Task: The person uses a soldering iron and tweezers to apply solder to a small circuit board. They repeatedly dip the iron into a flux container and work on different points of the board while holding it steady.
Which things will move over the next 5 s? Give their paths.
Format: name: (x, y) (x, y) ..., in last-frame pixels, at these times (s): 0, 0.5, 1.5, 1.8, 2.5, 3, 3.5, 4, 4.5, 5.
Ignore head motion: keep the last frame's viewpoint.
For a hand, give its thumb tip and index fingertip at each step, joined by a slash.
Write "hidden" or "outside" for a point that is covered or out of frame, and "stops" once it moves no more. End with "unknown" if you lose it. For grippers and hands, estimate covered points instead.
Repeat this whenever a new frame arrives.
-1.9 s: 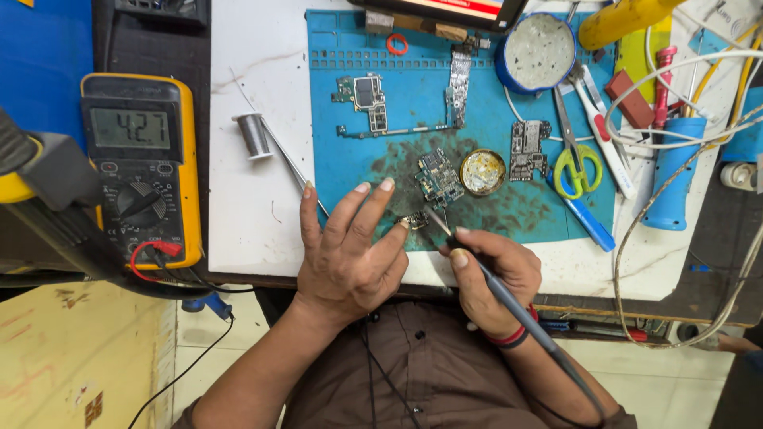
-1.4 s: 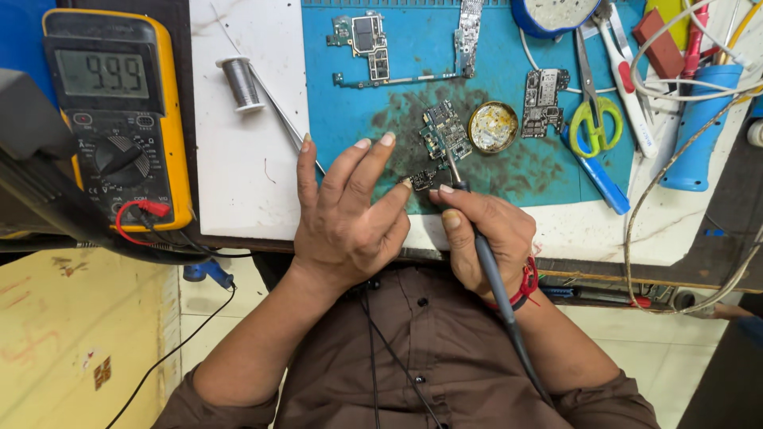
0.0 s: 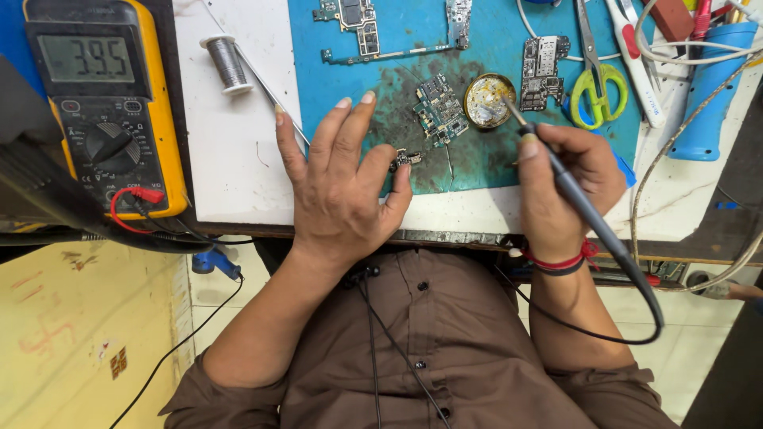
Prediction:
grey soldering iron: (572, 193) (560, 188) (558, 199) (507, 230) (500, 227) (499, 227) (499, 227) (499, 227) (502, 218) (508, 222)
left hand: (403, 168)/(384, 163) (404, 171)/(395, 159) (404, 181)/(408, 161) (408, 182)/(411, 159) (403, 180)/(411, 157) (406, 180)/(407, 161) (406, 177)/(407, 162) (407, 179)/(408, 161) (404, 179)/(411, 158) (403, 177)/(409, 165)
right hand: (531, 138)/(543, 129) (519, 136)/(527, 136) (514, 157)/(523, 147) (461, 192)/(474, 188) (454, 191)/(468, 189) (453, 191)/(468, 190) (453, 189)/(465, 186) (452, 188)/(465, 185) (459, 181)/(473, 173) (464, 183)/(474, 181)

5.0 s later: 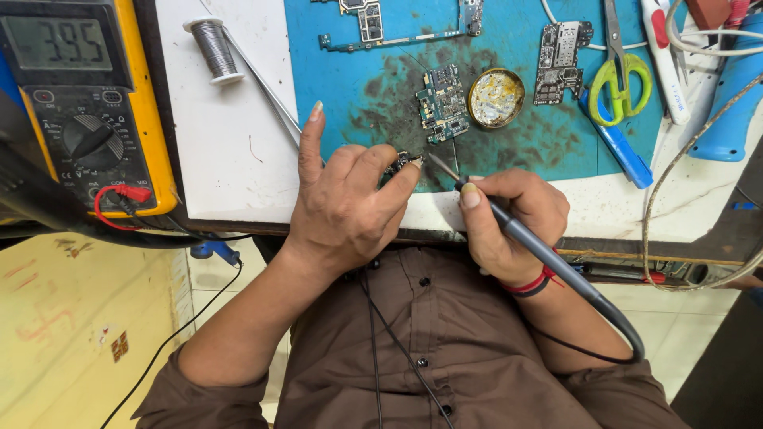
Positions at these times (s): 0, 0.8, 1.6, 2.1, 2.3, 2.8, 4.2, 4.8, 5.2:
right hand: (469, 186)/(481, 184) (460, 185)/(472, 190) (459, 185)/(471, 189) (460, 186)/(472, 192) (462, 186)/(474, 194) (462, 187)/(475, 195) (456, 193)/(470, 199) (460, 192)/(473, 199) (471, 191)/(481, 191)

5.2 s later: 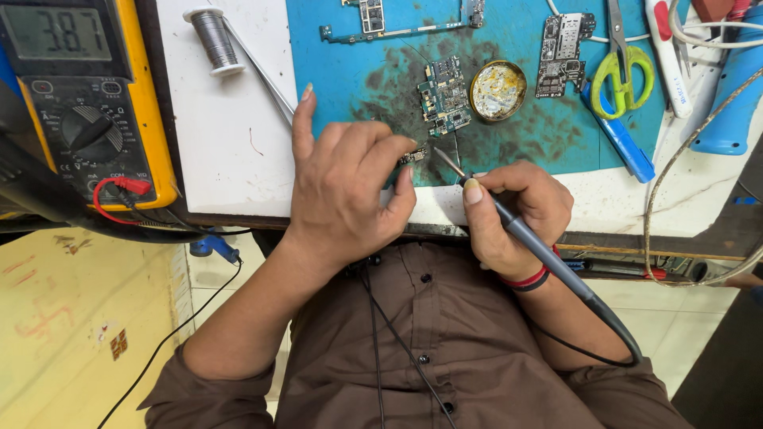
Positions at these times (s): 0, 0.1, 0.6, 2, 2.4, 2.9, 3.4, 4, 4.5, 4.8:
grey soldering iron: (517, 228) (516, 227) (514, 230) (509, 225) (528, 221) stops
metal tweezers: (256, 64) (256, 64) (256, 64) (256, 64) (256, 64) (256, 64) (289, 79) (359, 181) (363, 153) (367, 153)
left hand: (406, 171)/(407, 147) (411, 167)/(408, 146) (419, 164)/(410, 149) (417, 162)/(409, 152) (417, 162)/(410, 152) (308, 166)/(304, 129) (298, 126)/(277, 136) (406, 175)/(405, 146) (408, 164)/(403, 136) (408, 161)/(404, 138)
right hand: (474, 183)/(484, 183) (472, 183)/(484, 182) (465, 186)/(481, 187) (460, 184)/(473, 184) (479, 180)/(490, 178) (489, 179)/(503, 169) stops

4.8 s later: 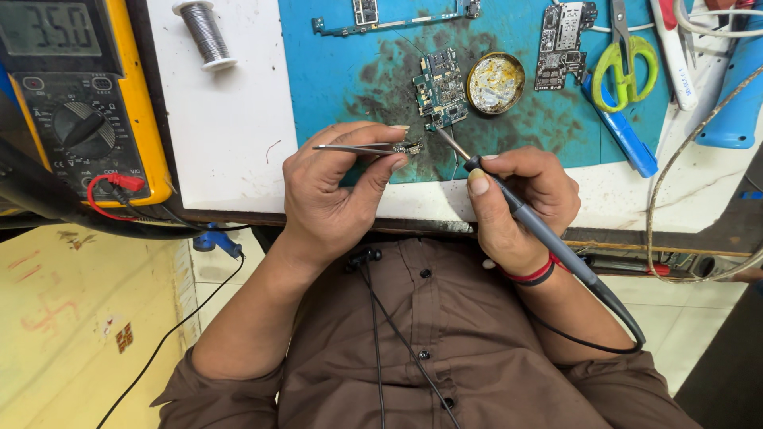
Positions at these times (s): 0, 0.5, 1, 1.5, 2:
grey soldering iron: (522, 212) (510, 224) (505, 223) stops
metal tweezers: (358, 148) (352, 153) (353, 158) (350, 162) (348, 165)
right hand: (478, 174)/(493, 163) (462, 181)/(477, 182) (455, 182)/(471, 183) stops

